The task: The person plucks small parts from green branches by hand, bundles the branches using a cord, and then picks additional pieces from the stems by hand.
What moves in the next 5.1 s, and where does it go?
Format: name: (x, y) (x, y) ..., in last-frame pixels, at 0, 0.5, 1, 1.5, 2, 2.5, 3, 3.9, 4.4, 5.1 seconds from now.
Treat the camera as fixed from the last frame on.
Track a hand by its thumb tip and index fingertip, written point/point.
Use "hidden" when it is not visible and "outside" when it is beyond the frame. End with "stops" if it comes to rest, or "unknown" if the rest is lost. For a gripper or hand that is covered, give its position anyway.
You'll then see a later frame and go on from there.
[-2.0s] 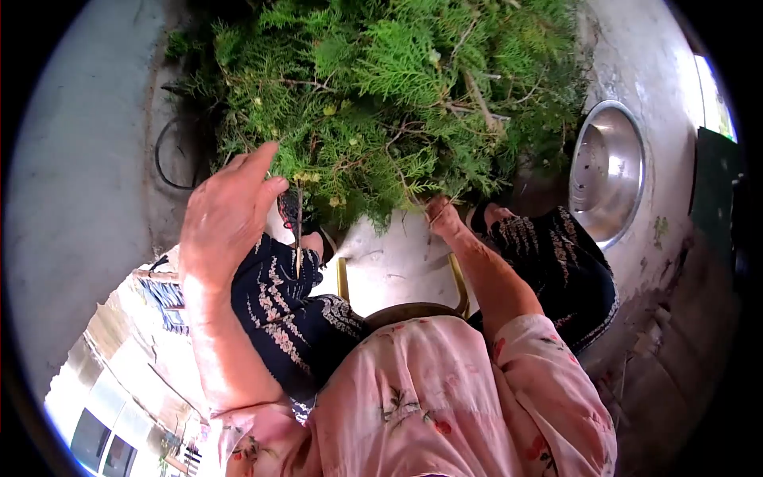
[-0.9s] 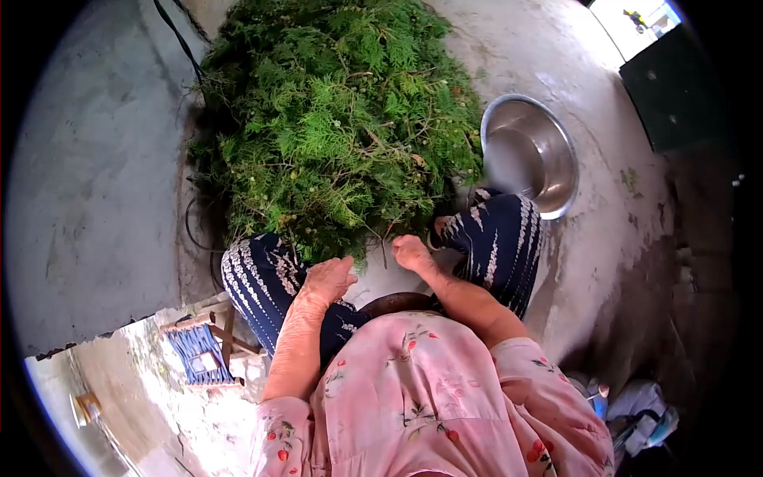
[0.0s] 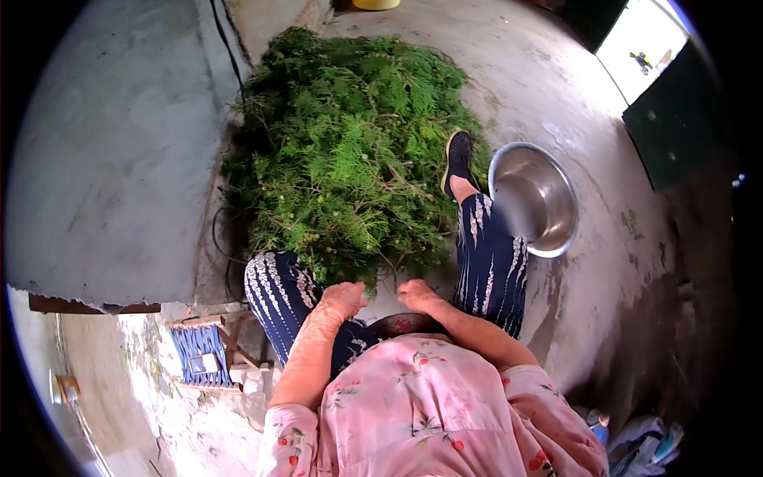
flat green cypress sprig: (352, 150) (352, 150) (352, 144) (343, 170) (325, 230) (351, 233) (301, 242) (354, 292) (439, 255) (620, 218)
left hand: (365, 304)/(358, 295) (363, 304)/(357, 297) (370, 295)/(363, 287) (332, 232)/(329, 225) (339, 246)/(337, 243) (356, 260)/(347, 270) (293, 242)/(298, 245) (305, 243)/(304, 237) (326, 241)/(329, 241) (338, 246)/(338, 242)
right hand: (398, 299)/(400, 296) (389, 194)/(387, 191) (372, 153)/(372, 159) (373, 204)/(375, 211) (358, 240)/(358, 240) (357, 250)/(357, 254) (397, 237)/(393, 242) (415, 307)/(414, 308) (469, 285)/(465, 288) (495, 219)/(490, 215)

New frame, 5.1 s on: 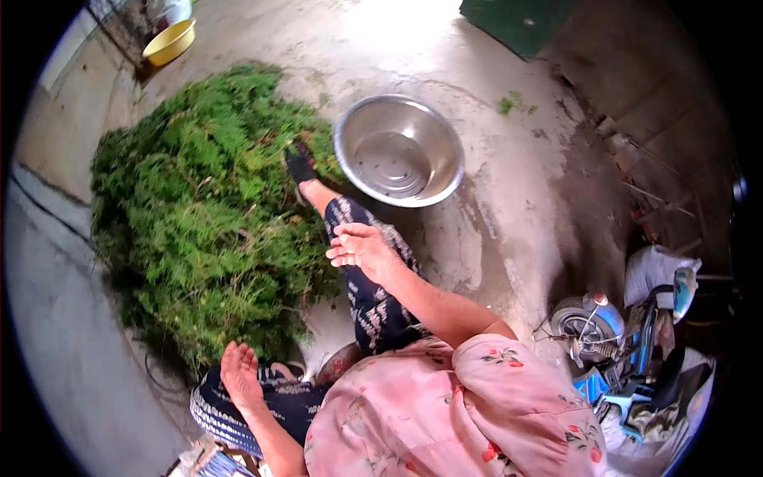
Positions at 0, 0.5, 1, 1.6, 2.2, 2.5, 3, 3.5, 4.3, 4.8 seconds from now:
cypress branch with cones: hidden hidden (211, 319) (213, 329) (192, 338) (200, 351) (184, 355) (204, 351) (201, 368) (215, 350)
tiny cypress leaf tuft: hidden hidden hidden hidden hidden hidden hidden (220, 334) (237, 342) (259, 339)
left hand: (232, 351)/(233, 343) (233, 351)/(232, 344) (237, 349)/(238, 341) (238, 350)/(238, 342) (215, 355)/(212, 350) (229, 354)/(223, 349) (213, 347)/(206, 335) (228, 351)/(223, 340) (243, 356)/(248, 357) (265, 351)/(257, 349)
right hand: (348, 233)/(342, 229) (391, 171)/(389, 177) (240, 285)/(229, 284) (234, 293)/(231, 294) (225, 324)/(229, 327) (235, 337)/(243, 344) (225, 326)/(221, 338) (240, 343)/(245, 348) (250, 334)/(253, 343) (263, 365)/(254, 353)

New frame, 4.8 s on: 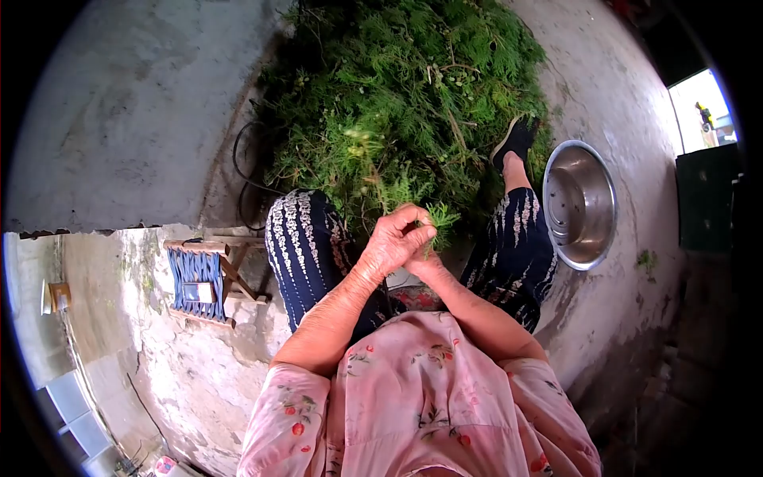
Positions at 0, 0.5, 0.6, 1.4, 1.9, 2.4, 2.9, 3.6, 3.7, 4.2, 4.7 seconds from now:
cypress branch with cones: (381, 185) (385, 188) (387, 178) (419, 173) (401, 190) (401, 198) (397, 196) (388, 192) (387, 192) (385, 196) (392, 187)
tiny cypress leaf tuft: (440, 221) (454, 233) hidden hidden hidden hidden hidden hidden hidden hidden hidden
left hand: (432, 234)/(427, 226) (444, 246)/(442, 230) (446, 245)/(444, 220) (409, 205)/(408, 185) (389, 201)/(403, 186) (407, 201)/(407, 195) (412, 215)/(411, 204) (408, 203)/(407, 212) (409, 205)/(409, 214) (421, 219)/(409, 221) (425, 219)/(408, 222)
right hand: (388, 237)/(390, 221) (377, 246)/(378, 234) (379, 243)/(380, 232) (398, 261)/(398, 254) (397, 286)/(396, 280) (424, 236)/(421, 231) (424, 214)/(421, 206) (419, 211)/(412, 204) (417, 211)/(413, 207) (428, 186)/(420, 181) (400, 188)/(396, 183)

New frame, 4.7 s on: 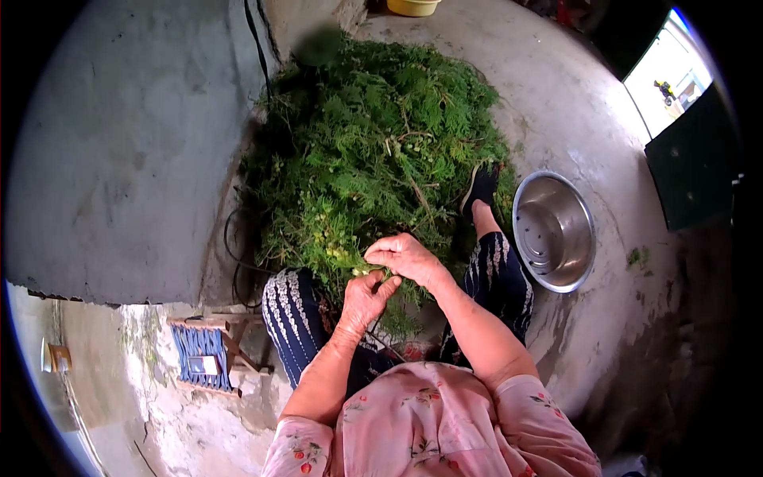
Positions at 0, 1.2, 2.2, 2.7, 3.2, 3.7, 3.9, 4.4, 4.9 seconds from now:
cypress branch with cones: (358, 260) (357, 264) (354, 267) (353, 266) (355, 267) (369, 268) (378, 262) (404, 280) (433, 280)
handful of small green cones: hidden (402, 272) (403, 278) (404, 281) (403, 284) (413, 280) (489, 244) (515, 246) (537, 248)
left hand: (395, 281)/(381, 286) (385, 272)/(387, 277) (382, 273)/(381, 273) (380, 274)/(376, 283) (387, 281)/(383, 278) (395, 281)/(395, 280) (396, 278)/(394, 274) (393, 287)/(394, 282) (450, 256)/(449, 251)
right hand: (368, 258)/(366, 254) (400, 258)/(394, 256) (393, 260)/(384, 252) (390, 267)/(385, 268) (389, 268)/(385, 268) (420, 258)/(414, 263) (506, 235)/(502, 234) (576, 251)/(569, 251) (417, 332)/(420, 326)

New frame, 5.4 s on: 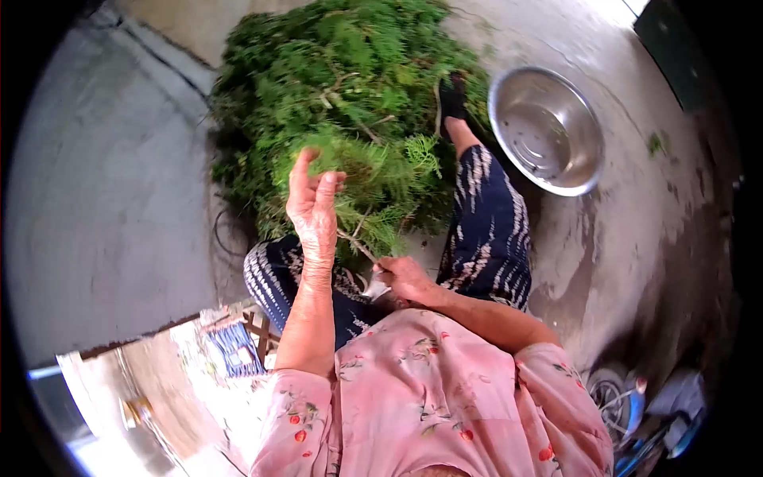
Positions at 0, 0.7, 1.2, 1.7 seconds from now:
cypress branch with cones: (364, 179) (314, 193) (302, 212) (330, 209)
left hand: (331, 175)/(315, 155) (296, 208)/(298, 197) (295, 214)/(296, 213) (332, 222)/(336, 217)
right hand: (380, 277)/(379, 270) (376, 292)/(377, 286) (327, 297)/(319, 293) (330, 218)/(341, 211)

